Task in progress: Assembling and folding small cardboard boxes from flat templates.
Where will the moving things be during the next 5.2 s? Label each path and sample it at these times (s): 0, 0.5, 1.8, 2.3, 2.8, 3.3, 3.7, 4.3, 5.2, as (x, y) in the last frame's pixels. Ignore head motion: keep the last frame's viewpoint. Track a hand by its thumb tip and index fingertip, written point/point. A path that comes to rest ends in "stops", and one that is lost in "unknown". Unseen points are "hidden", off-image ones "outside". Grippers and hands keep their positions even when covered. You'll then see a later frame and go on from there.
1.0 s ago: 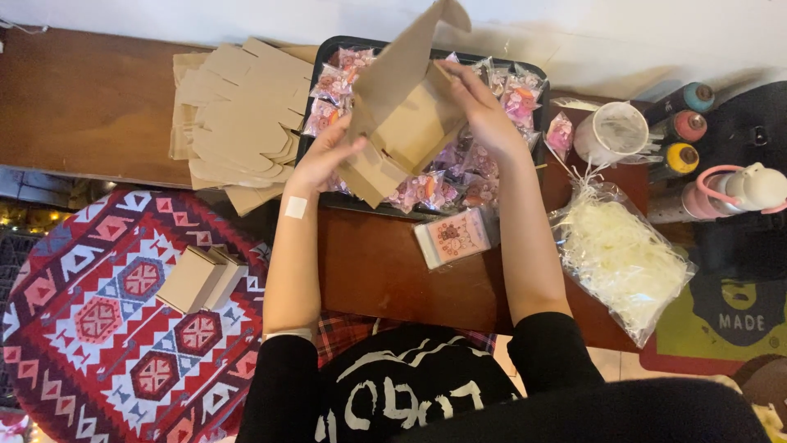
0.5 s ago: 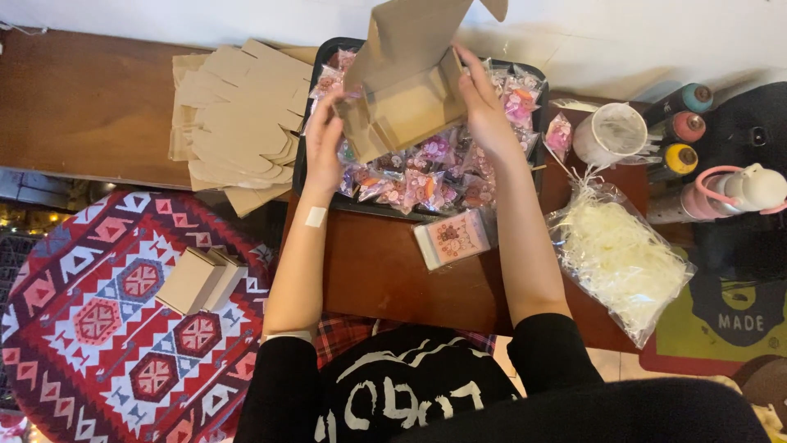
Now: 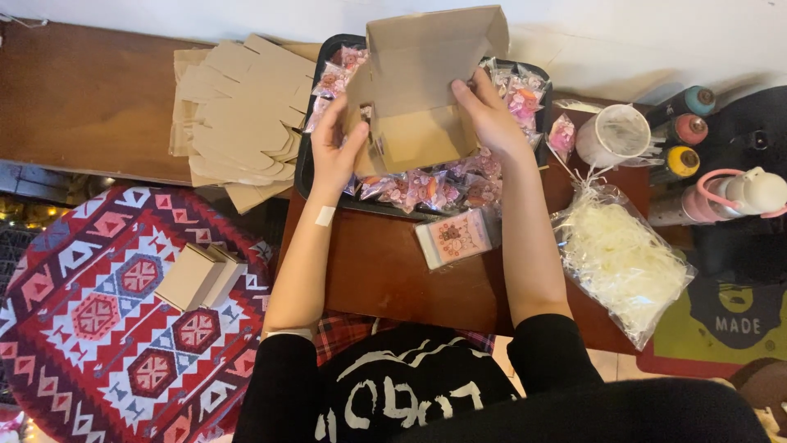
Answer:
left hand: (365, 126)/(351, 94) (338, 111)/(353, 105) (374, 122)/(370, 107) (379, 127)/(370, 111) (371, 140)/(355, 100) (366, 138)/(366, 115) (363, 141)/(362, 98) (362, 132)/(360, 103) (346, 107)/(328, 83)
right hand: (456, 85)/(454, 63) (443, 95)/(434, 91) (448, 84)/(443, 87) (428, 95)/(428, 79) (425, 95)/(425, 80) (411, 101)/(417, 97) (405, 109)/(411, 104) (410, 108)/(411, 103) (437, 89)/(452, 65)

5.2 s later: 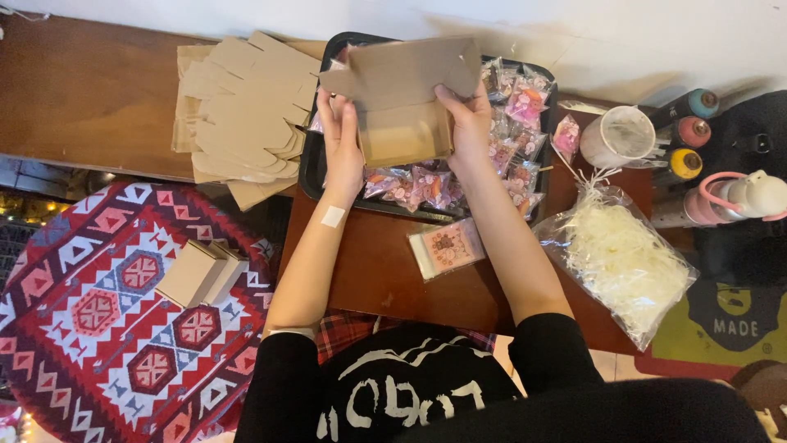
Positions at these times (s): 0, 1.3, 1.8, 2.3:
stack of small printed plastic bags: (448, 247) (448, 247) (478, 237) (475, 198)
left hand: (347, 108)/(330, 83) (365, 122)/(369, 142) (456, 276)/(469, 228) (425, 200)/(448, 178)
right hand: (439, 90)/(453, 65) (515, 188)/(524, 149) (596, 254)/(600, 242) (565, 257)/(569, 248)

